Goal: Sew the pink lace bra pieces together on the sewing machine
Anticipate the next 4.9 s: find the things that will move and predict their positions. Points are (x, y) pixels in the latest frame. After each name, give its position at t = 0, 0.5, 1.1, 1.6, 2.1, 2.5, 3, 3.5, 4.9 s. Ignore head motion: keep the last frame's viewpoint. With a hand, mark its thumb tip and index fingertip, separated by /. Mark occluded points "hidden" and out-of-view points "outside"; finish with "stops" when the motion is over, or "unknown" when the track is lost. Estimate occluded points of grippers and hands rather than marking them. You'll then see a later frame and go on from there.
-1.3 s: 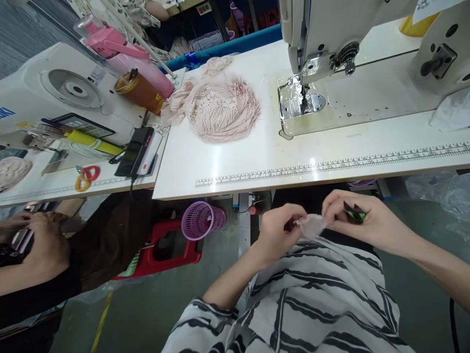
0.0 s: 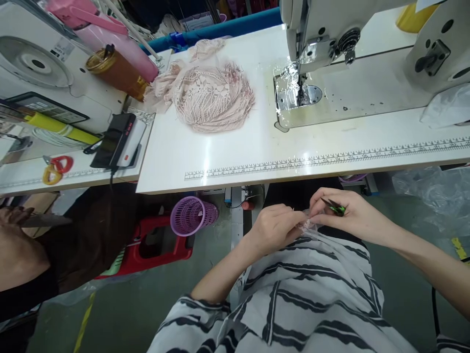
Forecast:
pink lace bra piece: (308, 222) (314, 220) (324, 220) (310, 212) (310, 219) (314, 216) (312, 209) (316, 209) (311, 210)
green thread snips: (334, 207) (344, 205) (350, 193) (367, 209) (385, 227) (343, 203) (346, 222) (352, 207) (386, 207)
left hand: (307, 225)/(306, 225) (305, 219)/(311, 223) (318, 227)/(310, 235) (311, 215)/(313, 215) (315, 211)/(318, 220) (309, 209)/(309, 220) (311, 208)/(315, 216) (312, 217)/(321, 220) (303, 206)/(311, 213)
right hand: (311, 216)/(313, 222) (319, 214)/(323, 218) (328, 207)/(337, 211) unknown

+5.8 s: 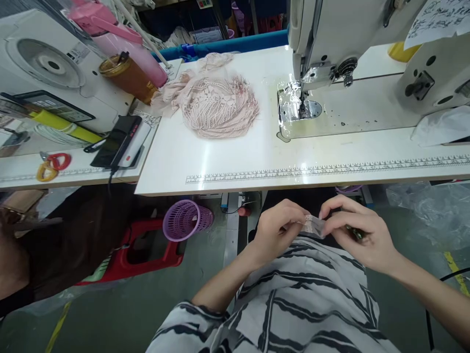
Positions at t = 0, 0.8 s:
green thread snips: (356, 233) (343, 229)
right hand: (332, 224)/(324, 237) (316, 225)/(311, 227)

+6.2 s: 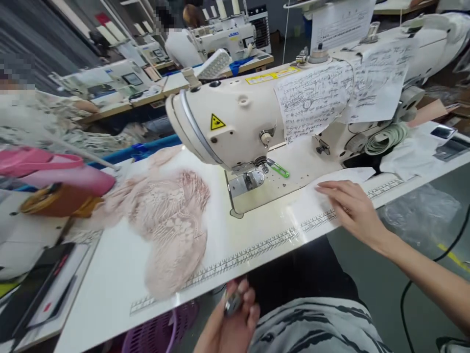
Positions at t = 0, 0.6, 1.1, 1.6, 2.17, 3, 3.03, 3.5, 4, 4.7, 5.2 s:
metal bobbin case: (233, 304) (318, 191) (314, 196) (301, 205) (302, 206) (302, 197) stops
empty metal bobbin: hidden hidden hidden (317, 183) (317, 180) (322, 178) (323, 178) (326, 177) (320, 182) (329, 173) hidden
bobbin full of pale thread: (318, 53) (318, 53) (318, 53) (318, 53) (318, 53) (318, 53) (318, 53) (319, 48) (320, 43) hidden hidden
left hand: (233, 290)/(235, 290) (328, 183)/(326, 187) (323, 186)/(320, 189) (307, 194)/(304, 197) (305, 194)/(302, 196) (308, 203)/(312, 203) (311, 198)/(309, 200) (339, 38)/(325, 33) (344, 32)/(315, 45) unknown
right hand: (335, 200)/(316, 193) (381, 203)/(367, 197) (353, 192)/(341, 187) (319, 187)/(318, 181) (318, 183)/(317, 182) unknown

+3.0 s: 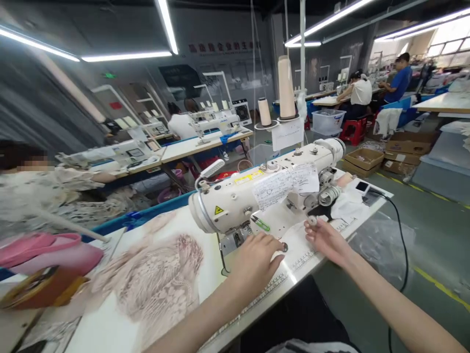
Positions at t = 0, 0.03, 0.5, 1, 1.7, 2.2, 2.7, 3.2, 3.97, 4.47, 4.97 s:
empty metal bobbin: (292, 231) (292, 231) (294, 230) (291, 234) (294, 227) (267, 154) (257, 162) (253, 161) stops
left hand: (280, 254)/(283, 253) (280, 250)/(280, 252) (281, 164)/(275, 161) (282, 163)/(271, 165) (279, 111)/(258, 111) (312, 209)/(305, 221) (284, 197)/(279, 211) (284, 190)/(283, 210) (304, 201)/(300, 214) (282, 186)/(283, 204) (282, 187)/(282, 204)

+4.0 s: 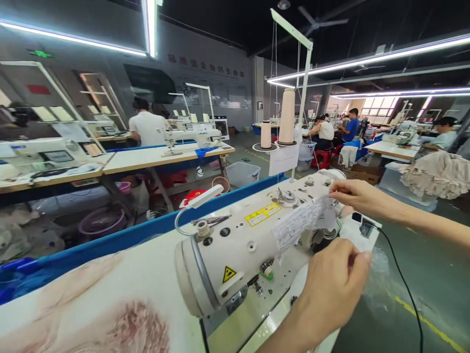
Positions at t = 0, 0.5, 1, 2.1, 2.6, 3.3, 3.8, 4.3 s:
bobbin full of pale thread: hidden hidden hidden (317, 226) (315, 224) (313, 216) (318, 219) (306, 196)
left hand: (365, 254)/(359, 272) (336, 234)/(335, 258) (336, 235)/(336, 260) (312, 212)/(322, 234) (310, 211)/(322, 231) (306, 211)/(319, 219) (308, 214)/(321, 223) (302, 194)/(313, 197)
right hand: (327, 196)/(333, 200) (284, 198)/(286, 202) (302, 196)/(303, 200) (295, 187)/(296, 191) (288, 190)/(287, 195) (288, 191)/(288, 196) (304, 200)/(306, 205) (292, 187)/(292, 192)

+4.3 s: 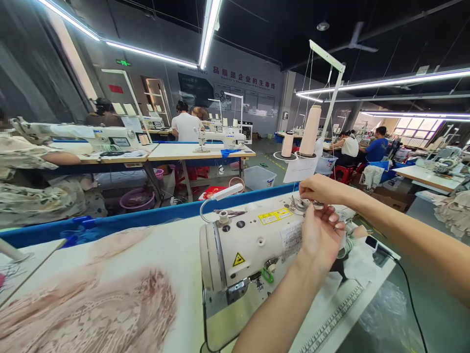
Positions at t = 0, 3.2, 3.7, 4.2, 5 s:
green thread snips: (267, 276) hidden (363, 226) (327, 210) (323, 210)
bobbin full of pale thread: (318, 205) (316, 223) stops
left hand: (314, 203)/(324, 207) (309, 221)/(322, 226) stops

